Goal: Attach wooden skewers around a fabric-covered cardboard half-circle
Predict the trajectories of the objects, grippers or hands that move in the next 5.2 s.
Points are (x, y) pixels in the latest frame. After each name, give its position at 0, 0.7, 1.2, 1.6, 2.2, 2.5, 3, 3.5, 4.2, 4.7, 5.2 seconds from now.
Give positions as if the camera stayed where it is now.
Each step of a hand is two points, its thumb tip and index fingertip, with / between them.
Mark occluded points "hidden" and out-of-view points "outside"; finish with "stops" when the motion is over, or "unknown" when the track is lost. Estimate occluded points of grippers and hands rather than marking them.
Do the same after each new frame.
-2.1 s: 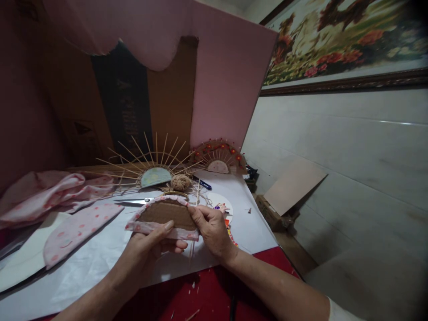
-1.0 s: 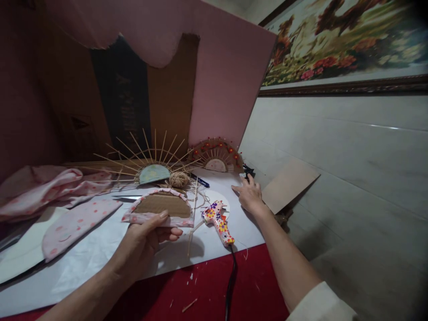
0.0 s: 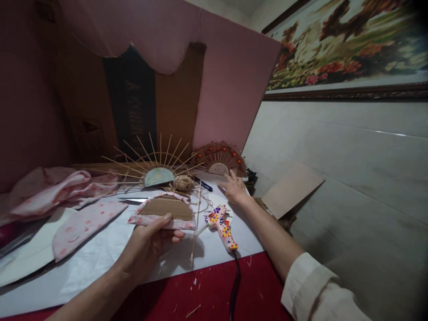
fabric-edged cardboard half-circle: (164, 210) (162, 209) (162, 203) (160, 203) (162, 206) (158, 201) (154, 199) (156, 200) (164, 208) (168, 209) (171, 215)
floral hot glue gun: (221, 224) (221, 224) (221, 222) (236, 210) (210, 182) (213, 189) (208, 201) (216, 190) (212, 199) stops
left hand: (173, 218)/(175, 224) (173, 216)/(174, 218) (171, 212)/(170, 216) (168, 209)/(170, 216) (172, 210)/(176, 221) (168, 207)/(166, 216) (161, 202)/(166, 205) (165, 204)/(170, 207) (173, 211)/(177, 220) (176, 213)/(183, 225) (180, 219)/(186, 233)
right hand: (227, 190)/(218, 185) (235, 190)/(236, 199) (215, 233)/(224, 214) (231, 219)/(231, 222) (205, 204)/(201, 205) (208, 208)/(203, 206) (202, 223)/(199, 229) (210, 211)/(206, 212) (205, 221)/(199, 227) (204, 223)/(199, 226) (202, 224)/(198, 226)

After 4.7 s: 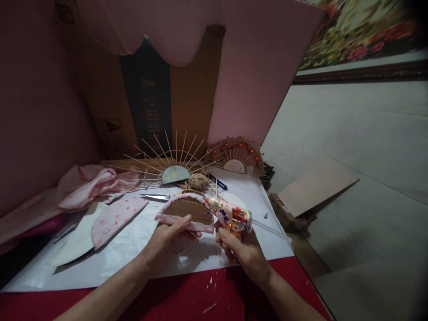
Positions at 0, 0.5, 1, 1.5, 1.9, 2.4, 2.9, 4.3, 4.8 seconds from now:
left hand: (194, 216)/(200, 228) (197, 221)/(203, 235) stops
right hand: (221, 229)/(216, 230) (219, 231)/(215, 231) (218, 231)/(213, 234) (218, 230)/(211, 229) (218, 230)/(211, 230) (219, 230)/(212, 232) (219, 228)/(211, 224) (219, 231)/(208, 216) (218, 231)/(209, 219)

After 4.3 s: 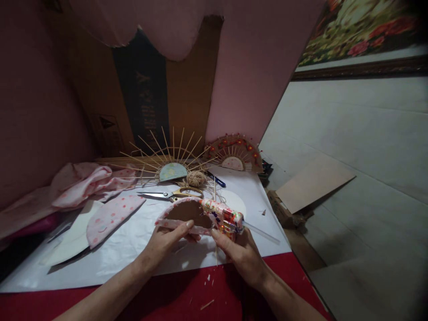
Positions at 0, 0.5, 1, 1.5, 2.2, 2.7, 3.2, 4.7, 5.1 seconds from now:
fabric-edged cardboard half-circle: (186, 215) (186, 215) (184, 214) (183, 211) (182, 211) (182, 211) (179, 209) stops
left hand: (193, 221)/(200, 235) (194, 221)/(200, 235) (192, 220)/(199, 234) (190, 218)/(197, 233) (190, 218)/(198, 233) (189, 217)/(196, 230) (186, 216)/(193, 228) (185, 214)/(192, 227) (185, 213)/(190, 226)

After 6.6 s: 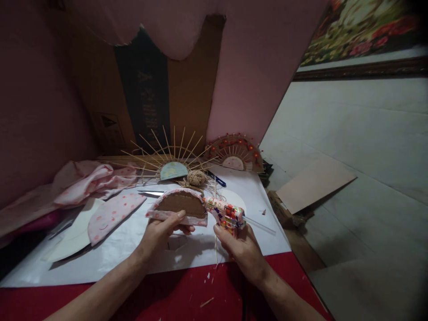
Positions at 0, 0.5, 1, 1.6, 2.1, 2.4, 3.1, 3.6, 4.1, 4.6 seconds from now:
left hand: (185, 212)/(190, 225) (182, 208)/(187, 221) (184, 209)/(188, 222) (183, 209)/(187, 221) (183, 208)/(188, 221) (184, 210)/(188, 222) (183, 207)/(187, 220) (183, 208)/(186, 220) (181, 205)/(186, 216) (181, 206)/(186, 215)
right hand: (218, 223)/(209, 215) (218, 226)/(212, 229) (217, 226)/(212, 228) (218, 225)/(211, 226) (218, 226)/(209, 226) (217, 226)/(212, 230) (218, 226)/(210, 225) (217, 227)/(211, 230) (217, 228)/(213, 237) (217, 227)/(212, 232)

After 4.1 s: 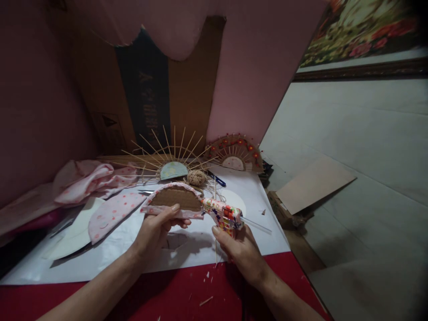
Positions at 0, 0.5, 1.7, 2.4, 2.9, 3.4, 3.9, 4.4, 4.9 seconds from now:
fabric-edged cardboard half-circle: (174, 200) (173, 199) (172, 198) (173, 200) (172, 198) (172, 198) (175, 201) (172, 197) (165, 193)
floral hot glue gun: (225, 214) (224, 214) (225, 214) (225, 215) (224, 216) (225, 215) (226, 216) (256, 200) (243, 217)
left hand: (180, 205)/(186, 215) (181, 205)/(186, 214) (179, 204)/(185, 213) (180, 205)/(184, 215) (179, 204)/(182, 212) (179, 205)/(182, 213) (182, 206)/(185, 215) (177, 204)/(177, 209) (170, 199)/(169, 200)
right hand: (216, 227)/(212, 236) (217, 226)/(212, 231) (217, 227)/(213, 234) (217, 228)/(215, 239) (216, 228)/(216, 239) (216, 227)/(216, 240) (215, 228)/(210, 226) (247, 209)/(238, 214) (242, 219)/(245, 212)

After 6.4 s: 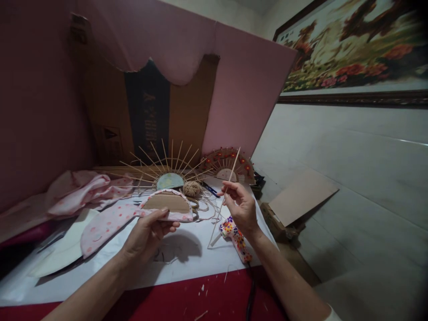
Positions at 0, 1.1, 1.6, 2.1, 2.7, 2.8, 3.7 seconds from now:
fabric-edged cardboard half-circle: (166, 205) (175, 213) (172, 218) (175, 221) stops
wooden skewer: (224, 197) (220, 199) (225, 198) (227, 196) (203, 227) (201, 229) (200, 228)
left hand: (169, 211)/(170, 214) (181, 218)/(182, 223) (178, 219)/(179, 219) (179, 216)/(184, 237) (207, 247)/(202, 260) (204, 242)/(202, 254) (198, 239)/(196, 248)
right hand: (226, 194)/(223, 183) (218, 198)/(215, 209) (224, 194)/(220, 204) (225, 194)/(222, 204) (202, 218)/(201, 228) (199, 220)/(200, 230) (201, 219)/(204, 228)

